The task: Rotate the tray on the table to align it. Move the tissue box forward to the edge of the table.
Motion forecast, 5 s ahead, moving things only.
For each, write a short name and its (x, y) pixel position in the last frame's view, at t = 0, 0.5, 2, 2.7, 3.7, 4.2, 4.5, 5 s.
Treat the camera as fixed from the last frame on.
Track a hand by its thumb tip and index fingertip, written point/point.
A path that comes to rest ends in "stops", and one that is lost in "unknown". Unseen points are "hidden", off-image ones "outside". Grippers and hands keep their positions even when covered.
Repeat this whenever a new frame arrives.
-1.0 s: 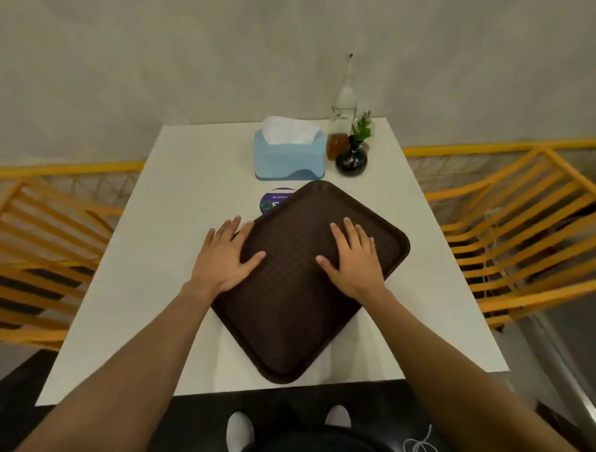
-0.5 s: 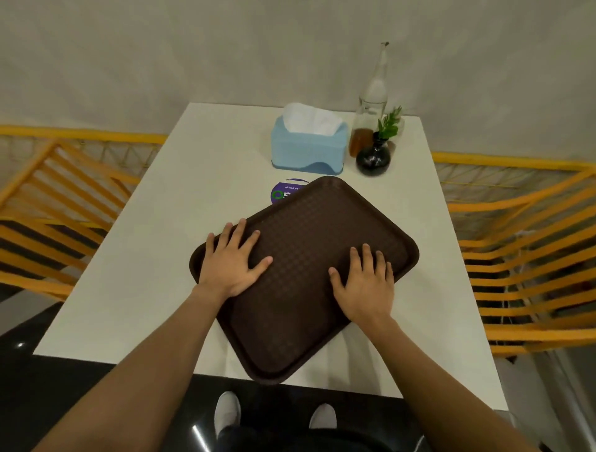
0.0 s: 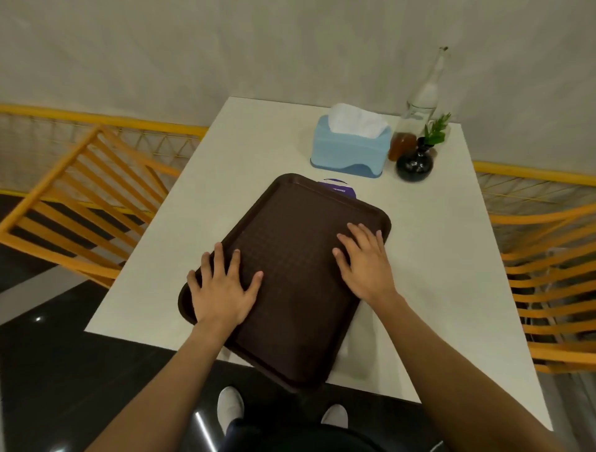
dark brown plastic tray: (289, 275) (277, 267) (239, 232) (240, 222) (238, 224) (231, 223) (231, 216) (231, 216)
left hand: (259, 270)/(236, 250) (216, 241)/(218, 221) (171, 227)/(169, 202) (176, 216)/(174, 193) (173, 216)/(172, 193) (183, 197)/(183, 174) (243, 166)/(243, 142) (328, 155)/(302, 122)
right hand: (338, 249)/(341, 235) (343, 260)/(354, 247) (274, 235)/(303, 218) (274, 226)/(302, 210) (272, 229)/(300, 212) (289, 219)/(309, 207) (327, 187)/(342, 173) (363, 153)/(391, 138)

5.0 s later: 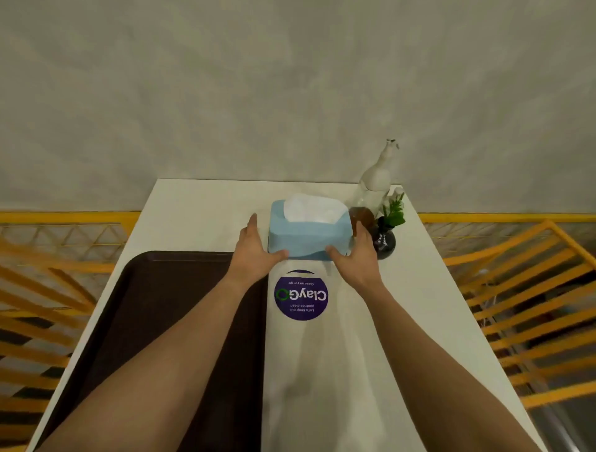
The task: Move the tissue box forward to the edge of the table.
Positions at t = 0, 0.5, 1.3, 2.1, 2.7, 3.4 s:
light blue tissue box: (310, 230) (312, 229) (239, 209) (151, 206) (169, 183) (180, 182)
left hand: (289, 253)/(253, 215) (295, 248)/(276, 228) (217, 228)/(196, 200) (123, 222)/(110, 194) (149, 196)/(135, 174) (167, 204)/(146, 175)
right hand: (327, 244)/(351, 223) (333, 247)/(346, 229) (264, 229)/(282, 211) (173, 225)/(198, 207) (188, 195)/(208, 180) (198, 196)/(215, 179)

